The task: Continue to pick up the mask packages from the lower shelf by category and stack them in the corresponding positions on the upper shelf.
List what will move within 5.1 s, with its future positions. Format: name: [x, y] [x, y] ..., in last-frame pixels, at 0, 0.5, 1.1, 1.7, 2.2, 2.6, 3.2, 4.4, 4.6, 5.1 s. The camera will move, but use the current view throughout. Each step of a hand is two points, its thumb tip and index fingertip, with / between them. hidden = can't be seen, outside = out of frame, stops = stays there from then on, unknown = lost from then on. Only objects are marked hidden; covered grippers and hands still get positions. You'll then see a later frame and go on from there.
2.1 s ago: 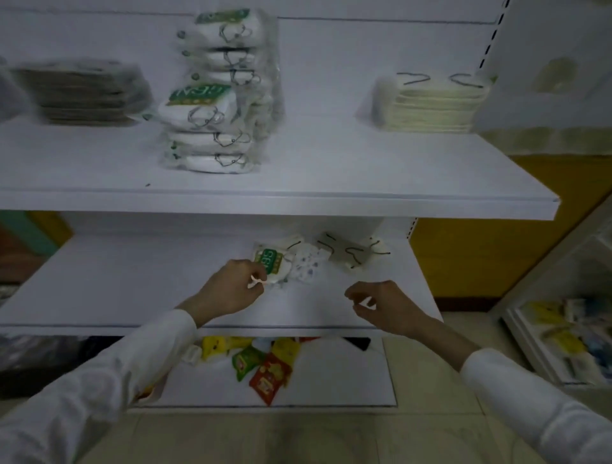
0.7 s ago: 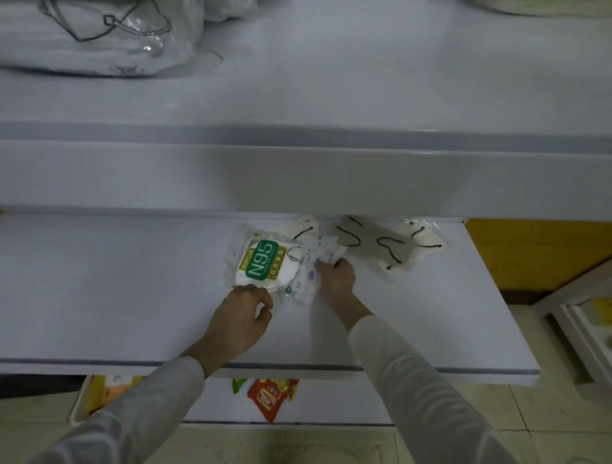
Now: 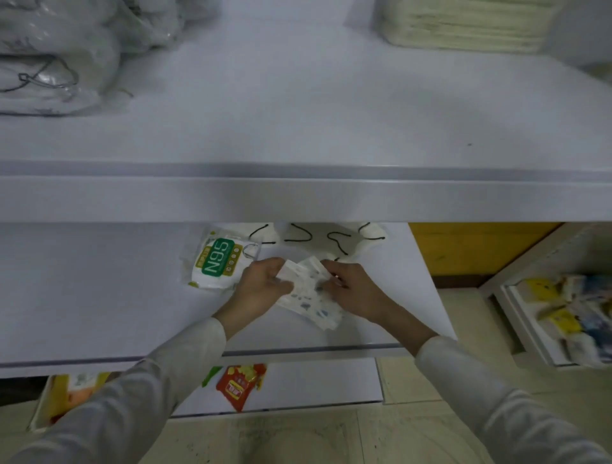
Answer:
white mask packet with blue pattern: [309, 291] [335, 320] outside hidden hidden hidden outside outside stops
left hand: [298, 285]/[296, 275] [278, 301]/[274, 289] outside outside unknown
right hand: [323, 281]/[316, 279] [381, 312]/[380, 309] outside outside unknown

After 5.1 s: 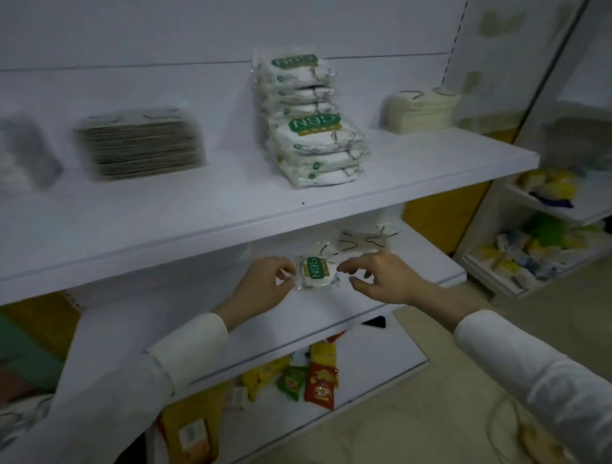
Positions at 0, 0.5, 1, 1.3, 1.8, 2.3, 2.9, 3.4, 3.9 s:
grey mask packet with black loops: [360, 241] [360, 241] [360, 241] [360, 242] [369, 248] [387, 245] [414, 235] [397, 263] [384, 224]
left hand: [289, 277]/[294, 273] [356, 269]/[359, 270] [368, 260]/[370, 260] [364, 264]/[366, 262] [373, 261]/[374, 260] [379, 259]/[352, 236] [391, 243]/[384, 242] [376, 255]/[373, 256] [353, 226]/[336, 222]
right hand: [350, 278]/[337, 269] [404, 275]/[396, 270] [391, 233]/[388, 232] [375, 241]/[376, 234] [386, 248]/[376, 238] [398, 245]/[400, 244] [433, 238]/[431, 236] [383, 250]/[363, 229] [373, 178]/[369, 177]

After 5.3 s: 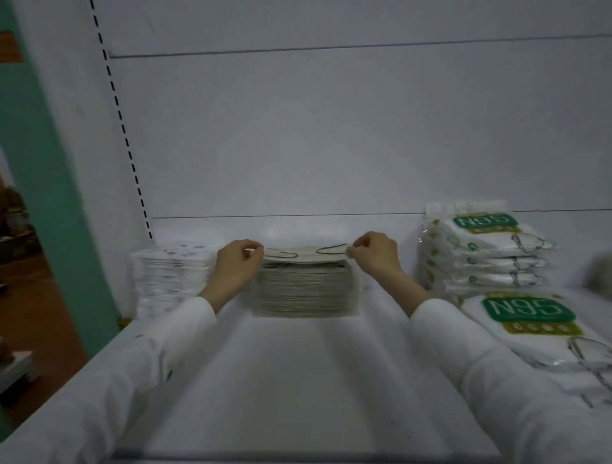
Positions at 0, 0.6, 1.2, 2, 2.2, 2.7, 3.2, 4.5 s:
grey mask packet with black loops: [305, 254] [302, 257] [335, 281] hidden hidden hidden hidden hidden
cream mask packet with black loops: [587, 455] [587, 455] [587, 455] [587, 455] [587, 455] [587, 455] outside outside
cream mask packet with black loops: [483, 436] [483, 436] [483, 436] [483, 436] [483, 436] [483, 436] [483, 436] [484, 423]
left hand: [261, 248]/[263, 246] [260, 261]/[262, 259] [351, 332]/[351, 316] outside outside outside outside outside
right hand: [351, 247]/[354, 250] [340, 252]/[346, 244] [410, 328]/[392, 294] outside outside outside outside/[596, 447] [511, 430]/[507, 414]

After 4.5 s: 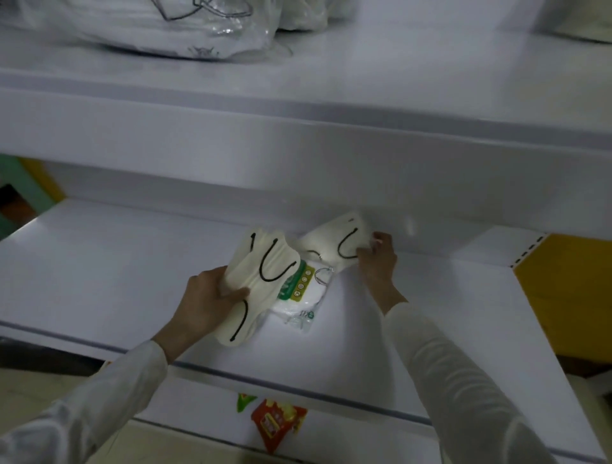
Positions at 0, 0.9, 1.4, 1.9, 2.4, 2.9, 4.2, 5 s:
cream mask packet with black loops: [256, 282] [364, 337] [436, 378] [548, 379] hidden outside outside outside
cream mask packet with black loops: [335, 241] [452, 394] [486, 402] outside hidden outside outside outside
left hand: [248, 285]/[241, 274] [384, 351]/[376, 303] [474, 388]/[462, 334] [562, 376]/[441, 238] unknown
right hand: [361, 251]/[370, 239] [510, 344]/[492, 311] [537, 329]/[565, 286] outside/[581, 328] unknown

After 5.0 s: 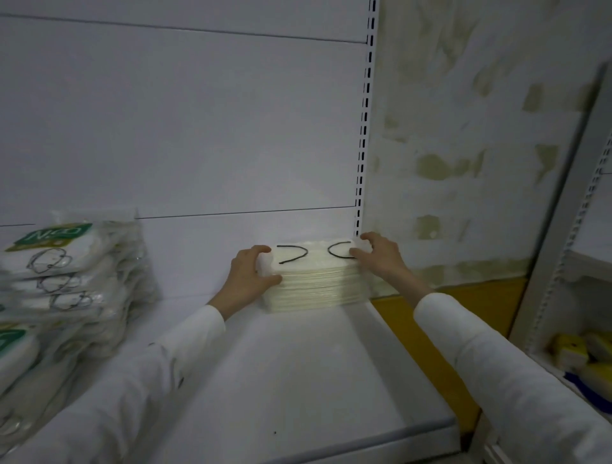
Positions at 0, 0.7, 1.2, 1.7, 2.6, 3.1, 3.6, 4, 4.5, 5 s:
left hand: [281, 278]/[271, 250] [265, 293]/[261, 267] outside outside outside outside outside outside outside outside
right hand: [349, 248]/[360, 236] [351, 271]/[348, 241] [252, 422]/[233, 390] outside outside outside outside outside outside outside/[34, 299]

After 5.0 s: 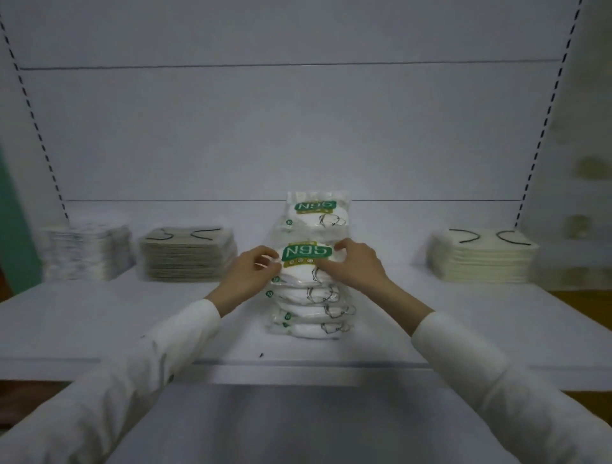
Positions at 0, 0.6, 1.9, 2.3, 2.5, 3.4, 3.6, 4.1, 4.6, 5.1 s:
green and white N95 mask pack: [307, 260] [398, 202] stops
stack of cream mask packets: [483, 255] [483, 255] [479, 258] [481, 259] [481, 259] [481, 258] [481, 260] [480, 262] [481, 264] [478, 267]
left hand: [280, 263]/[279, 258] [280, 233]/[284, 229] [454, 232]/[447, 249] [465, 236]/[454, 247] [465, 241]/[458, 250] [477, 255]/[444, 236] [478, 260]/[452, 238] [472, 252]/[465, 247] [470, 242]/[459, 243] [452, 239]/[460, 246]
right hand: [313, 256]/[334, 243] [340, 242]/[345, 225] [525, 224]/[523, 247] [518, 237]/[509, 256] [514, 239]/[508, 256] [525, 260]/[513, 237] [520, 263]/[503, 242] [515, 254]/[500, 240] [516, 247]/[501, 245] [515, 247]/[501, 247]

